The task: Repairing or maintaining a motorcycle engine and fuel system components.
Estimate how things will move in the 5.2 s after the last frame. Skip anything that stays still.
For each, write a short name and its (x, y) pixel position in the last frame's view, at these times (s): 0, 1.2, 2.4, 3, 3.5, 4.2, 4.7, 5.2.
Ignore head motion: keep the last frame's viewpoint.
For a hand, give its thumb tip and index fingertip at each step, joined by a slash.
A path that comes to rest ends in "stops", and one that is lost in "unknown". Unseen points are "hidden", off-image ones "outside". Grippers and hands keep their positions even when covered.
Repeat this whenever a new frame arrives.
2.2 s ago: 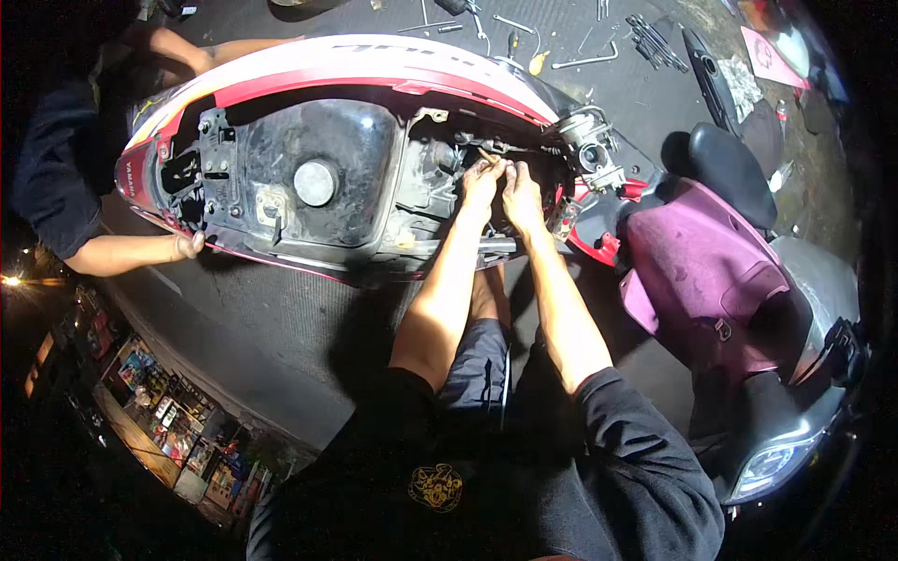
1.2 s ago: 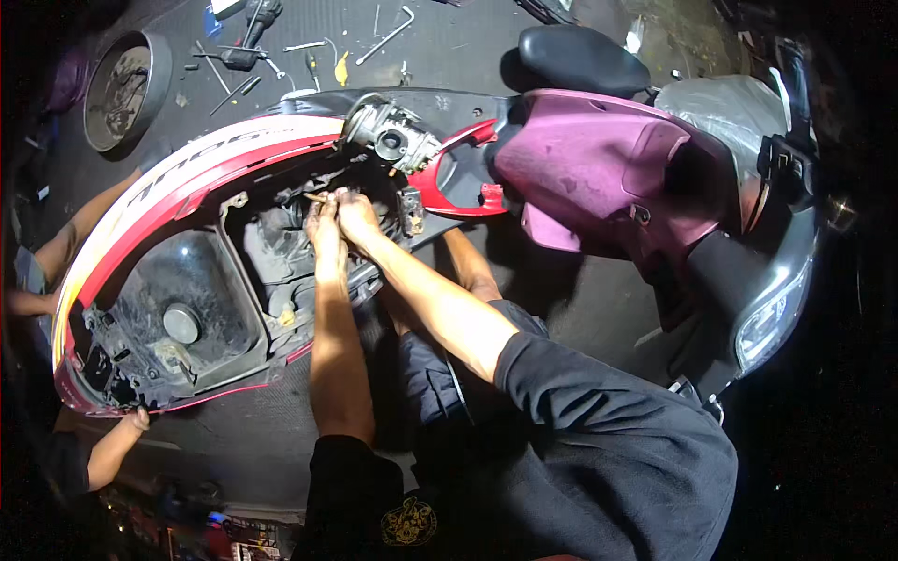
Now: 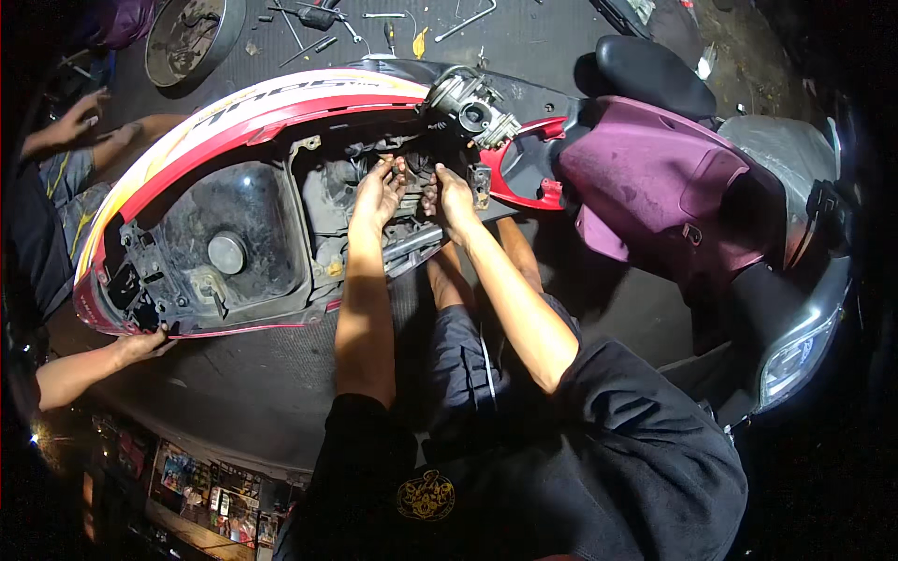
small metal engine part: (391, 164) (402, 162) (108, 64) hidden hidden hidden hidden hidden
left hand: (388, 158)/(394, 156) (420, 183)/(412, 170) (127, 37)/(128, 59) (421, 212)/(423, 199) (417, 145)/(426, 140) (425, 162)/(417, 152) (408, 131)/(418, 129) (402, 139)/(411, 132)
right hand: (439, 165)/(432, 181) (529, 213)/(527, 222) (546, 194)/(545, 209) (540, 190)/(546, 209) (509, 70)/(522, 74) (567, 134)/(578, 124) (549, 182)/(553, 176) (458, 136)/(483, 75)

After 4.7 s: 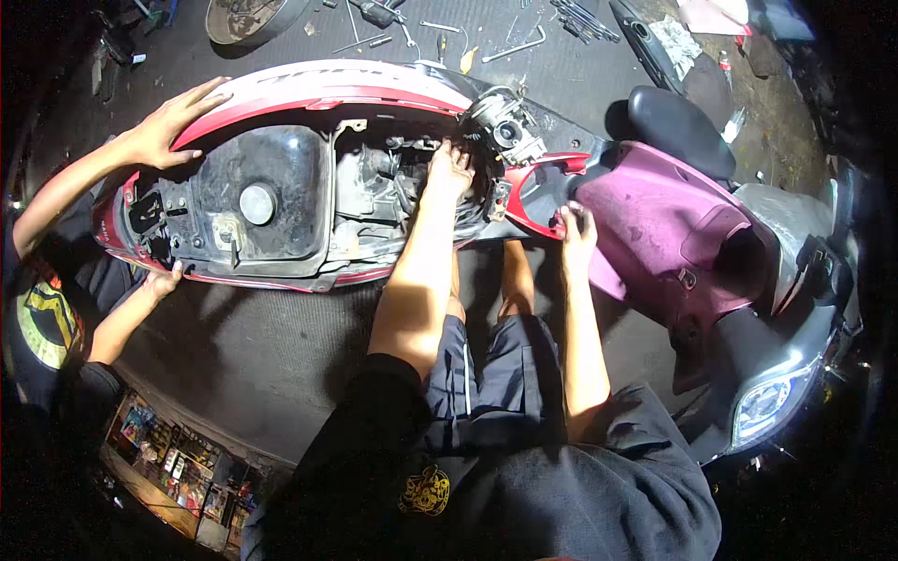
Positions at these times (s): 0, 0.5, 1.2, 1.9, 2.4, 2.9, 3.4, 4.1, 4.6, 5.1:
silver carburetor: (505, 128) (496, 119) (414, 151) (422, 170) (467, 145) (504, 127) (511, 128) (510, 128) (500, 133) (499, 129)
left hand: (438, 137)/(448, 139) (431, 144)/(441, 140) (396, 173)/(401, 166) (385, 148)/(410, 146) (450, 151)/(472, 147) (447, 159)/(451, 153) (472, 147)/(469, 133) (447, 173)/(444, 168) (417, 236)/(414, 218) (396, 145)/(363, 139)
right hand: (560, 207)/(564, 202) (486, 148)/(518, 98) (404, 174)/(436, 129) (479, 176)/(491, 163) (479, 135)/(503, 119) (505, 120)/(531, 106) (513, 123)/(524, 106) (498, 131)/(532, 101) (516, 160)/(555, 136) (543, 273)/(552, 266)

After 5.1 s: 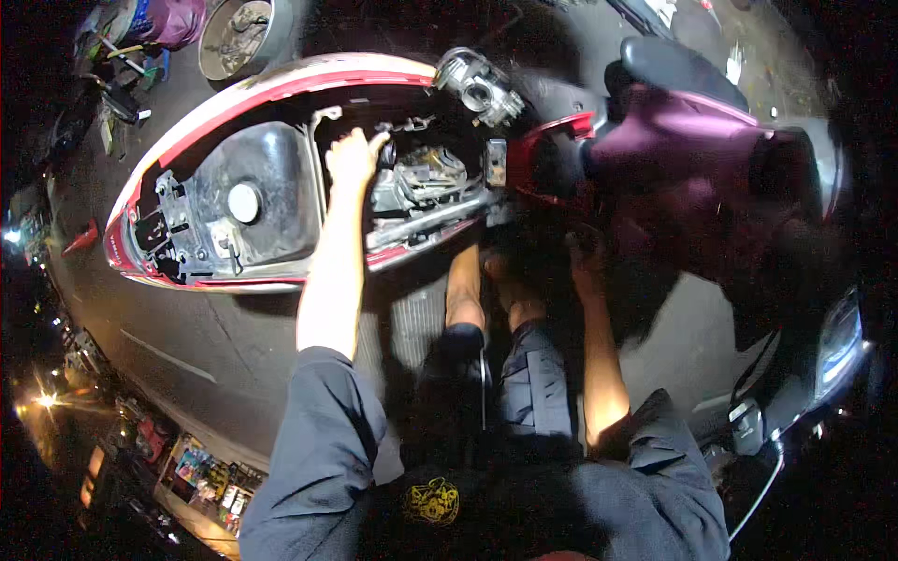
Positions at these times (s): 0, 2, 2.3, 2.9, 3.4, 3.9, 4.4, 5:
left hand: (391, 138)/(358, 140) (401, 238)/(400, 217) (376, 190)/(368, 170) (400, 157)/(375, 138) (402, 155)/(383, 143) (433, 134)/(414, 119) (418, 118)/(411, 114) (386, 152)/(367, 136)
right hand: (570, 244)/(579, 235) (630, 408)/(636, 400) (684, 465)/(700, 458) (690, 439)/(705, 431) (690, 438)/(703, 431) (691, 443)/(709, 433) (689, 443)/(701, 436) (684, 436)/(694, 434)

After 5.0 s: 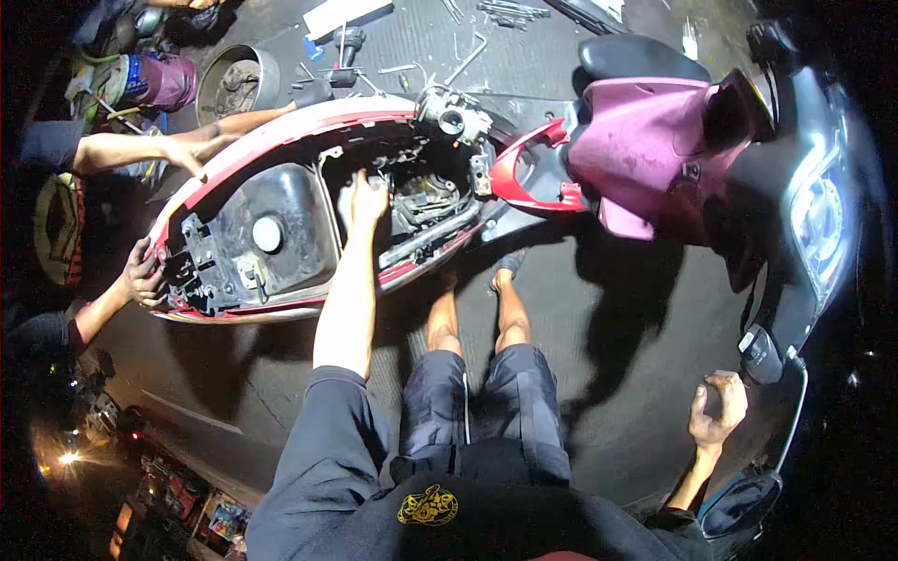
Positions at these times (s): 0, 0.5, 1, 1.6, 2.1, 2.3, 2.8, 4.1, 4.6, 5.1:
T-handle socket wrench: hidden hidden hidden hidden hidden hidden hidden (207, 72) (141, 153) (409, 154)
left hand: (385, 184)/(367, 172) (400, 191)/(371, 173) (404, 183)/(396, 166) (286, 174)/(271, 168) (293, 172)/(277, 166) (301, 169)/(284, 163) (297, 173)/(281, 170) (289, 181)/(274, 169) (291, 170)/(273, 164) (289, 159)/(270, 154)
right hand: (702, 385)/(711, 381) (706, 380)/(713, 380) (712, 378)/(717, 376) (684, 340)/(689, 333) (279, 133)/(292, 114) (298, 152)/(312, 136) (313, 134)/(326, 122) (202, 92)/(234, 56) (121, 187)/(158, 161) (427, 186)/(425, 163)

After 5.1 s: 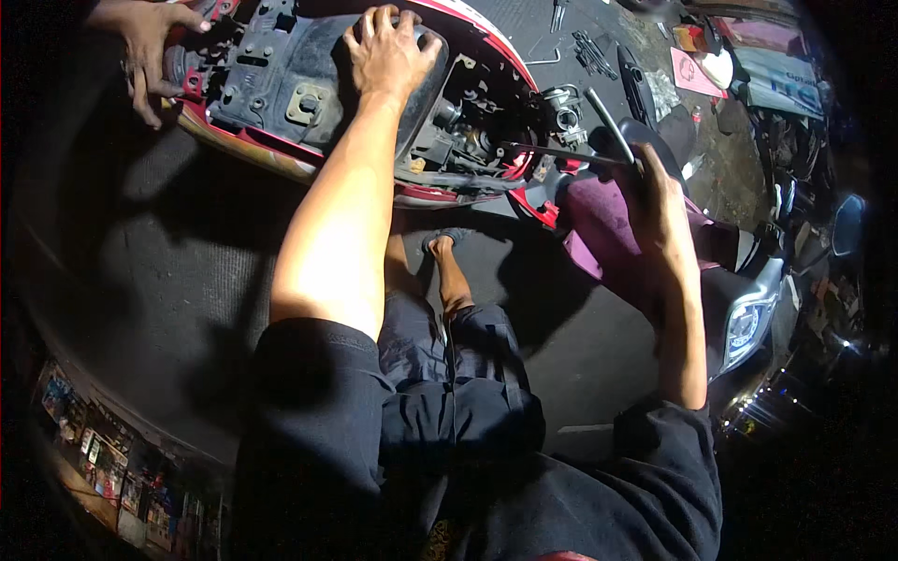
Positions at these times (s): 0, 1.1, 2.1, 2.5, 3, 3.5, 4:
T-handle socket wrench: (617, 151) (476, 50) (423, 66) (430, 85) (440, 112) (424, 36) (421, 88)
left hand: (431, 37)/(413, 16) (366, 16)/(360, 13) (377, 18)/(378, 26) (442, 74)/(435, 54) (460, 149)/(459, 138) (336, 122)/(336, 111) (314, 18)/(315, 13)
right hand: (616, 178)/(621, 164) (455, 63)/(461, 71) (465, 74)/(469, 60) (458, 53)/(462, 55) (397, 88)/(403, 54) (424, 48)/(432, 49) (404, 92)/(412, 74)

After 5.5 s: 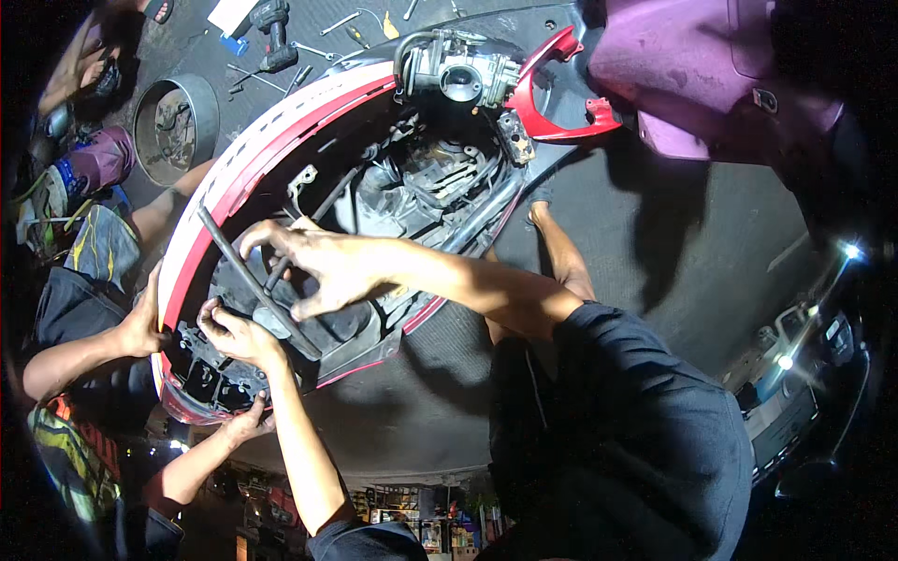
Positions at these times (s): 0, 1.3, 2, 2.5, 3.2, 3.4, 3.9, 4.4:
T-handle socket wrench: (264, 286) (264, 277) (262, 277) (277, 268) (303, 283) (292, 276) (278, 267) (308, 282)
right hand: (303, 318)/(251, 256) (284, 315)/(268, 274) (266, 299)/(266, 266) (285, 320)/(256, 283) (263, 280)/(293, 275) (265, 264)/(269, 255) (273, 280)/(265, 269) (261, 280)/(301, 277)

